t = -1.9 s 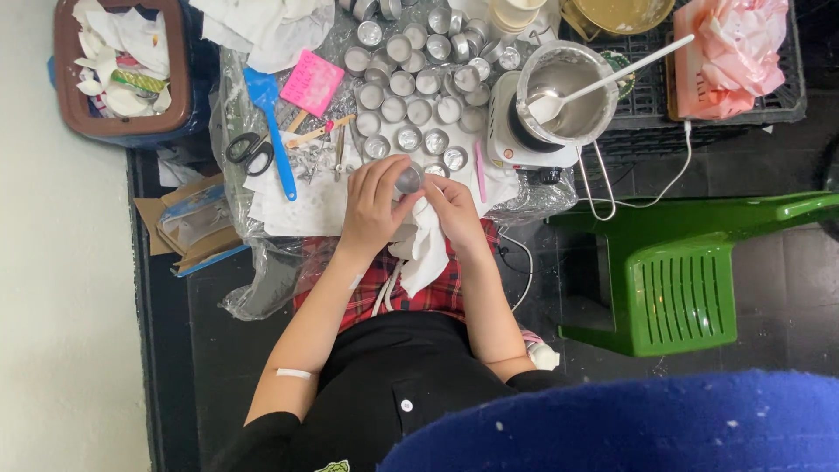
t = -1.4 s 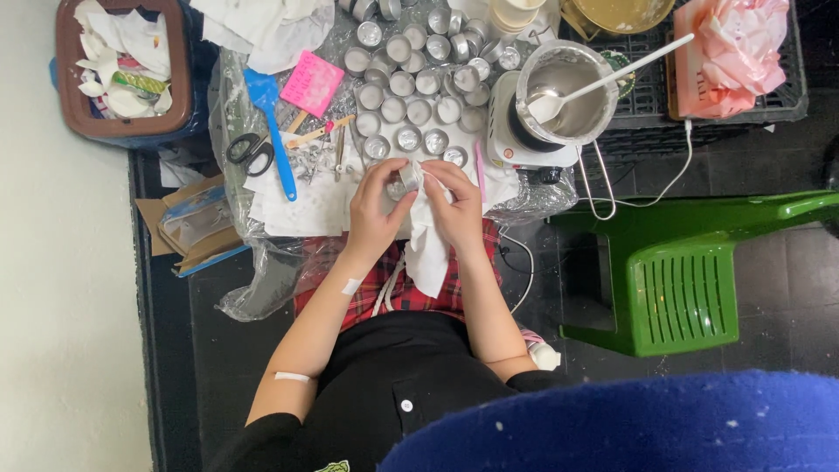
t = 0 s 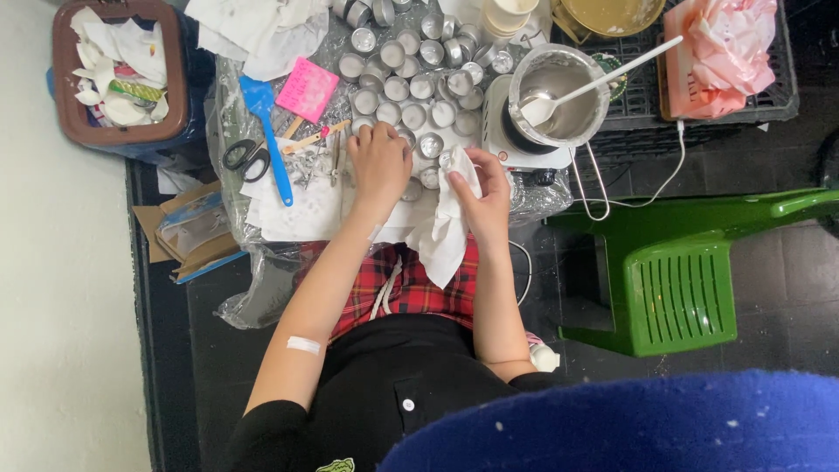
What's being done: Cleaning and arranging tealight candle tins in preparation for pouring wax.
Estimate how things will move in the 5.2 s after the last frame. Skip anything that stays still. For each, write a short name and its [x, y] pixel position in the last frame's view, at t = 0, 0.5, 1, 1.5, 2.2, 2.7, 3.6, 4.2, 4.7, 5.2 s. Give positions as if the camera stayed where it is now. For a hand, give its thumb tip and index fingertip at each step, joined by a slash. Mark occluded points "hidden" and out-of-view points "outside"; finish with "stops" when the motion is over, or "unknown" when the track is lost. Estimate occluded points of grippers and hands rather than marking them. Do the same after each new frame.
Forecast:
white paper tissue: [446, 223] [439, 227] [430, 233] [432, 233] [504, 194] [437, 222] [487, 197] [514, 184] [447, 193] [386, 120]
silver tealight tin: [404, 138] [406, 166] [408, 179] [405, 179] [408, 188] [406, 191] [397, 196] [395, 208] [398, 195] [274, 163]
left hand: [411, 156]/[405, 151] [396, 178]/[399, 175] [398, 188]/[408, 185] [402, 193]/[405, 194] [406, 206]/[399, 157] [405, 207]/[408, 169] [384, 207]/[408, 185] [375, 208]/[387, 211] [377, 203]/[385, 203] [266, 168]/[276, 157]
right hand: [451, 175]/[464, 154] [457, 172]/[444, 154] [435, 189]/[433, 179] [422, 195]/[427, 186] [535, 126]/[547, 108] [422, 189]/[423, 175] [515, 149]/[521, 150] [550, 122]/[560, 116] [445, 169]/[455, 160] [407, 93]/[419, 69]

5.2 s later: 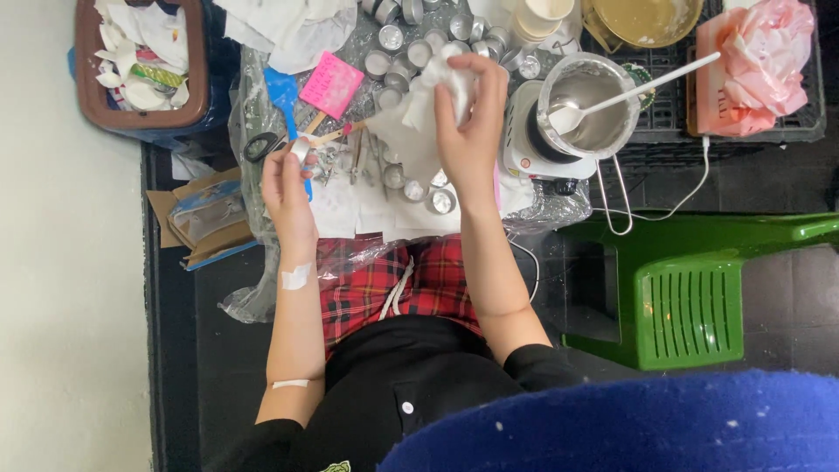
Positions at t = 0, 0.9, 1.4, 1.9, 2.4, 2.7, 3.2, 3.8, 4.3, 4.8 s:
white paper tissue: [419, 115] [328, 43] stops
silver tealight tin: [300, 152] [327, 152] [318, 153] [351, 151] [406, 162] [406, 162] [401, 166] stops
thin metal scraping tool: hidden hidden hidden [422, 126] [422, 162] [420, 164] [419, 174] stops
left hand: [290, 157]/[299, 147] [322, 160]/[330, 154] [316, 163]/[328, 156] [342, 161]/[349, 155] [401, 176]/[401, 173] [400, 176]/[401, 169] [401, 182]/[403, 176] [402, 178]/[410, 171] stops
right hand: [441, 90]/[456, 66] [342, 165]/[337, 150] [337, 164]/[335, 155] [423, 134]/[420, 123] [431, 173]/[429, 162] [429, 175]/[428, 163] [426, 182]/[424, 170] stops

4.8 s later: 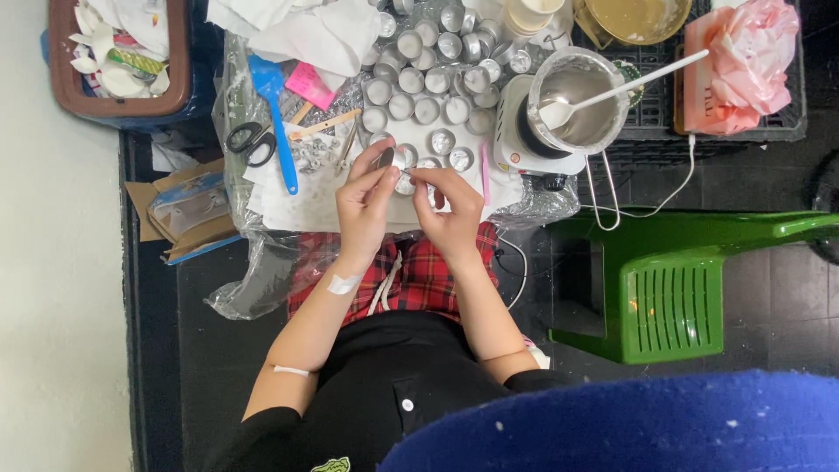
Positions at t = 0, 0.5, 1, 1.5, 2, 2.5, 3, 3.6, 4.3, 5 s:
white paper tissue: [319, 35] [319, 35] [319, 35] [319, 35] [319, 35] [319, 35] [319, 35] [319, 35] [328, 35] [432, 160]
silver tealight tin: [391, 159] [391, 156] [391, 154] [392, 152] [378, 152] [361, 154] [327, 148] [339, 161] [340, 127] [380, 145]
thin metal scraping tool: [408, 170] [407, 169] [407, 170] [405, 171] [482, 153] [566, 108] [534, 140] [458, 161] hidden hidden
left hand: [394, 175]/[403, 166] [394, 170]/[403, 163] [396, 168]/[404, 158] [394, 166]/[403, 156] [380, 164]/[391, 160] [364, 165]/[374, 160] [325, 159]/[332, 156] [350, 158]/[348, 153] [351, 135]/[346, 132] [382, 166]/[382, 163]
right hand: [419, 181]/[415, 170] [419, 179]/[415, 168] [418, 178]/[414, 168] [416, 183]/[411, 171] [485, 161]/[487, 156] [572, 109]/[592, 123] [551, 156]/[544, 139] [469, 177]/[466, 162] [376, 25]/[377, 10] [463, 166]/[455, 135]

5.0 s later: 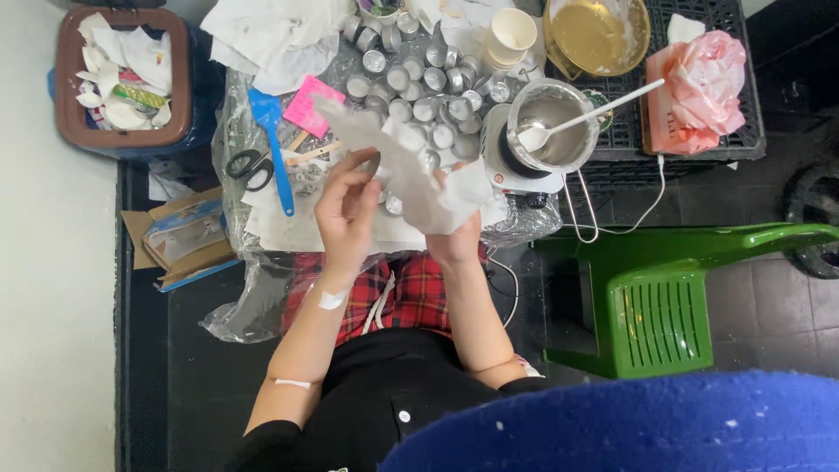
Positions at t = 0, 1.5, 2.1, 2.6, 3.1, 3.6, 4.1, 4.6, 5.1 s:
white paper tissue: [413, 170] [412, 246] [419, 224] [397, 184] [388, 179] [395, 193] [436, 191] [529, 110] [551, 129]
silver tealight tin: [371, 165] [403, 188] [409, 185] [385, 145] [373, 144] [393, 148] [385, 137] [408, 147] hidden
left hand: [373, 185]/[373, 182] [405, 206]/[397, 201] [414, 212]/[409, 204] [383, 162]/[386, 160] [380, 160]/[383, 155] [391, 169]/[386, 169] [385, 151]/[379, 150] [414, 163]/[406, 149] [430, 173]/[433, 163]
right hand: [448, 183]/[440, 155] [422, 213]/[425, 173] [431, 193]/[424, 172] [405, 147]/[405, 136] [400, 165]/[382, 153] [414, 150]/[400, 138] [505, 169]/[491, 171] [589, 127]/[596, 92] [621, 158]/[630, 129]

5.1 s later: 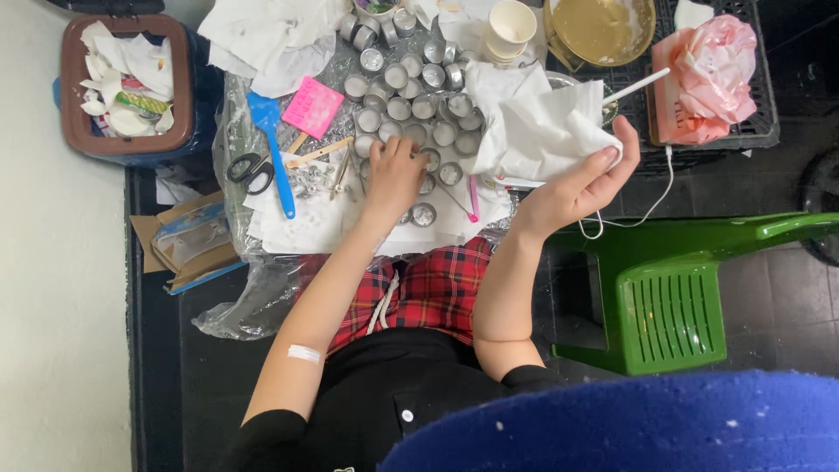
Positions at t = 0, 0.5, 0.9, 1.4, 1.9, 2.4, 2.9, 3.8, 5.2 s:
white paper tissue: [535, 125] [516, 131] [464, 153] [399, 188] [401, 198] [403, 195] [403, 208] [411, 198] [520, 204]
silver tealight tin: [429, 160] [425, 162] [414, 143] [392, 157] [392, 156] [385, 153] [401, 155] [408, 165] hidden
left hand: [424, 171]/[426, 161] [427, 171]/[425, 166] [396, 149]/[406, 142] [394, 173]/[396, 170] [397, 175]/[397, 167] [361, 157]/[384, 139] [405, 174]/[397, 164] [413, 187]/[402, 185] [444, 183]/[445, 167]
right hand: [612, 150]/[621, 121] [591, 148]/[594, 124] [500, 126]/[505, 119] [414, 161]/[411, 147] [420, 160]/[415, 145] [421, 167]/[420, 149] [413, 174]/[414, 150] [428, 177]/[429, 153] [609, 197]/[600, 183]

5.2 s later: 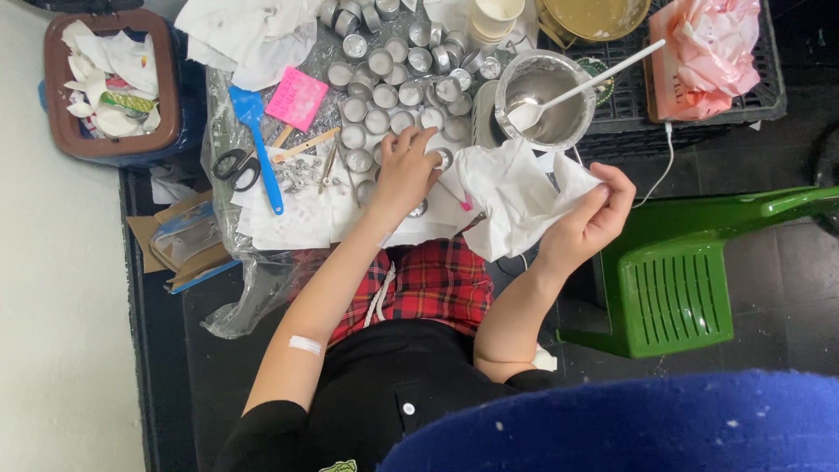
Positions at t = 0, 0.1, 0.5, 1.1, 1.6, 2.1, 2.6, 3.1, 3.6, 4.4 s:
white paper tissue: [514, 194] [512, 196] [458, 189] [375, 147] [371, 160] [380, 171] [400, 190] [391, 171] [409, 199] [509, 196]
silver tealight tin: [442, 159] [440, 158] [400, 155] [390, 156] [391, 164] [397, 172] [400, 179] [400, 175] [401, 158] hidden
left hand: [438, 175]/[439, 158] [437, 172]/[437, 165] [377, 158]/[387, 156] [389, 172]/[393, 165] [384, 178]/[393, 173] [375, 175]/[389, 169] [377, 174]/[401, 164] [407, 188]/[397, 176] [405, 179]/[395, 179] [436, 170]/[441, 161]
right hand: [605, 185]/[595, 171] [600, 185]/[591, 171] [495, 160]/[509, 142] [408, 183]/[411, 139] [396, 187]/[388, 166] [411, 174]/[415, 167] [419, 171]/[420, 163] [409, 172]/[405, 159] [423, 168]/[417, 148] [586, 179]/[610, 160]

